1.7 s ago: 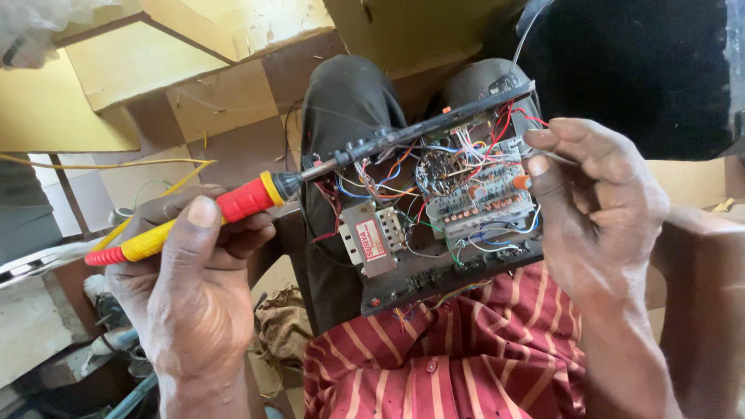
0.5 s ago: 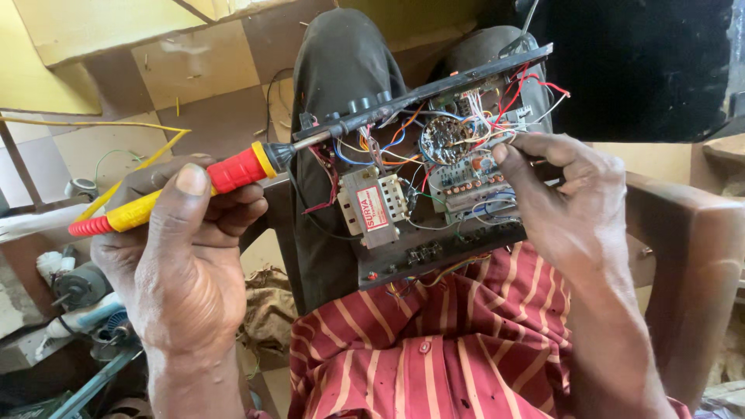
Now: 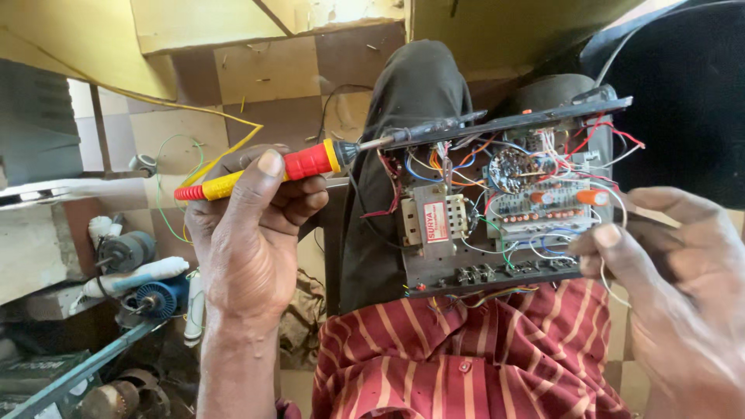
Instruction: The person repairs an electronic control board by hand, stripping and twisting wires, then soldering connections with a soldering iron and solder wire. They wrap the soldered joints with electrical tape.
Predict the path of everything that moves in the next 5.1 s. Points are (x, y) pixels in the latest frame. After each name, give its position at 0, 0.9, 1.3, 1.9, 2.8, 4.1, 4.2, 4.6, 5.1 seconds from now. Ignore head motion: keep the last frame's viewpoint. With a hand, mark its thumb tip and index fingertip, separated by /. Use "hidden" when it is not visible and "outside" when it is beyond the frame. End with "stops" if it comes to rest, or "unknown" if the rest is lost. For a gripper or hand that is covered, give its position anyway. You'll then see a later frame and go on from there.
red and yellow soldering iron: (310, 162) (276, 171) (279, 170) (284, 170) (262, 172) (265, 182) (263, 183) (263, 181) (292, 192)
thin white wire: (622, 209) (486, 201) (482, 201) (488, 180) (466, 158) (485, 174) (486, 175) (481, 163) (478, 151)
left hand: (265, 163)/(275, 151) (233, 177)/(240, 166) (234, 176)/(244, 165) (241, 175)/(249, 164) (219, 181)/(222, 169) (232, 189)/(236, 185) (232, 190)/(235, 186) (232, 190)/(233, 184) (263, 206)/(263, 191)
right hand: (608, 230)/(624, 205) (500, 226)/(512, 212) (496, 233)/(510, 216) (516, 199)/(521, 180) (484, 168)/(486, 156) (468, 162)/(472, 151) (468, 161)/(472, 147) (457, 154)/(474, 133) (455, 155)/(490, 118)

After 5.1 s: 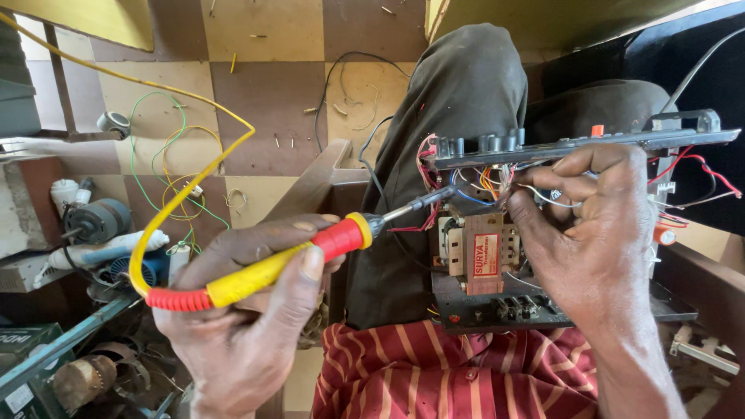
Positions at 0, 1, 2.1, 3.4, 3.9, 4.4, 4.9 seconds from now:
red and yellow soldering iron: (340, 239) (357, 240) (368, 234) (372, 231) (364, 233) (338, 238) hidden
thin white wire: (545, 198) (548, 197) (543, 198) (545, 198) (544, 197) (542, 199) (525, 201)
left hand: (305, 254)/(305, 235) (336, 265)/(327, 239) (346, 259)/(337, 232) (349, 253)/(340, 233) (341, 254)/(332, 232) (302, 254)/(299, 239) unknown
right hand: (514, 196)/(568, 165) (521, 196)/(569, 165) (512, 195)/(563, 168) (518, 199)/(566, 166) (515, 198)/(566, 166) (510, 202)/(562, 172) (505, 204)/(549, 167)

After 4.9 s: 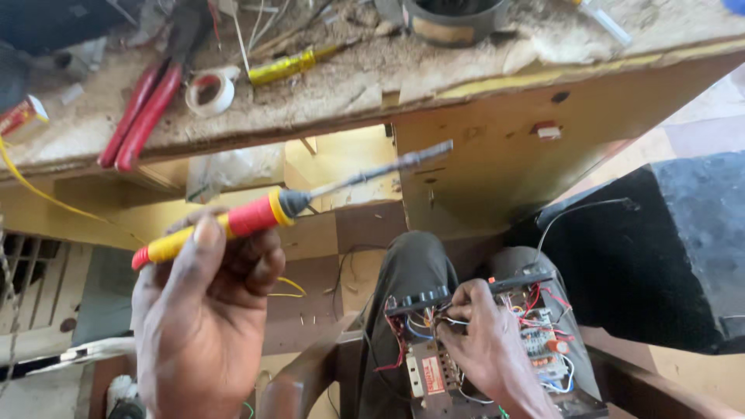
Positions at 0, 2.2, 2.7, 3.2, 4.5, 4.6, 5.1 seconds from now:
red and yellow soldering iron: (254, 216) hidden hidden hidden hidden (419, 11) (419, 11)
small round circuit board: hidden hidden (478, 311) (478, 311) (507, 368) (514, 357) hidden
thin white wire: (455, 321) (446, 313) (460, 297) stops
right hand: (440, 326)/(460, 296) (430, 317)/(452, 295) (469, 333)/(495, 308) (612, 342)/(646, 340) (605, 361)/(621, 352) (604, 360)/(617, 352) (598, 373)/(613, 373)

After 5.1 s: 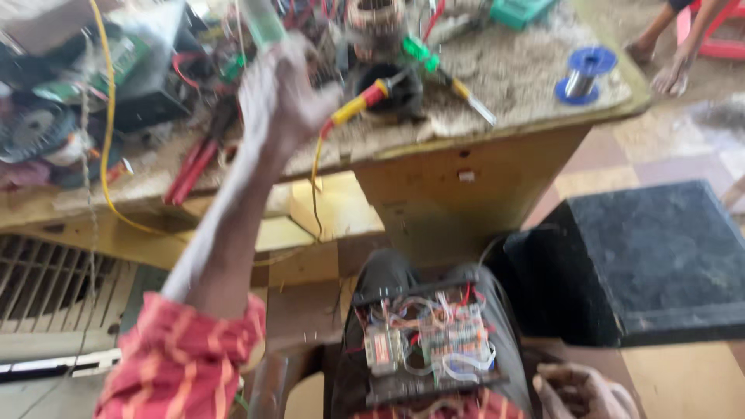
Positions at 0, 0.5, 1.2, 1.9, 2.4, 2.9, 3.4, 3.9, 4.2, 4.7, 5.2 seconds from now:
white tape roll: (224, 152) (224, 152) (224, 152) (224, 152) (224, 152) (218, 152) (351, 266) (451, 411) (449, 417) (433, 367) (439, 320)
right hand: (541, 374)/(554, 373) (534, 378)/(545, 366) (534, 384)/(545, 370) (534, 378)/(542, 362) (512, 350)/(518, 343) (507, 351)/(513, 346) (485, 361)/(488, 340) outside/(468, 405) outside/(472, 418) (481, 407)/(476, 360) (471, 331)/(476, 325)

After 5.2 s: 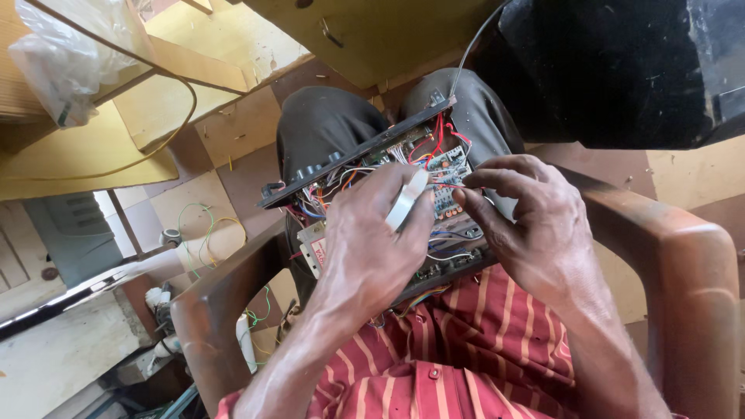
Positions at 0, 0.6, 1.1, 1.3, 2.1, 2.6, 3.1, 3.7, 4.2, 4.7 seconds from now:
white tape roll: (407, 199) (407, 177) (367, 197) (372, 196) (425, 235) (416, 188) (386, 218) (414, 185) (426, 175) (431, 180)
thin red wire: (448, 185) (456, 203) (442, 190) (444, 188) hidden hidden (380, 169) hidden hidden hidden
left hand: (427, 199)/(422, 184) (439, 177)/(427, 172) (413, 198)/(403, 185) (418, 198)/(407, 186) (439, 229)/(437, 175) (428, 193)/(436, 155) (391, 214)/(386, 184) (409, 187)/(391, 194) (406, 174)/(393, 200) (425, 178)/(422, 181)
right hand: (463, 195)/(470, 183) (460, 216)/(461, 198) (455, 162)/(455, 128) (461, 157)/(460, 125) (452, 181)/(443, 164) (456, 167)/(450, 155) (458, 166)/(449, 148) (455, 180)/(455, 167) (450, 182)/(443, 160) (441, 187)/(467, 146)

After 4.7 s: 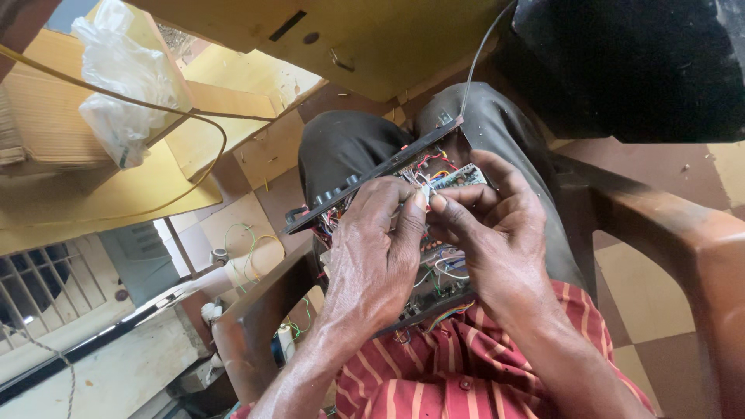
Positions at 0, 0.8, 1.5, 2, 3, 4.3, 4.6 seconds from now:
white tape roll: (424, 198) (419, 201) (421, 207) (392, 203) (389, 267) (411, 281) (406, 285)
left hand: (419, 196)/(419, 198) (416, 202)/(418, 206) (416, 214)/(410, 220) (389, 202)/(391, 204) (413, 284)/(399, 244) (399, 293)/(392, 283) (323, 226)/(298, 224)
right hand: (442, 201)/(471, 156) (431, 204)/(429, 192) (438, 198)/(435, 189) (442, 193)/(443, 175) (451, 247)/(447, 231) (452, 286)/(446, 271) (446, 352)/(437, 342)

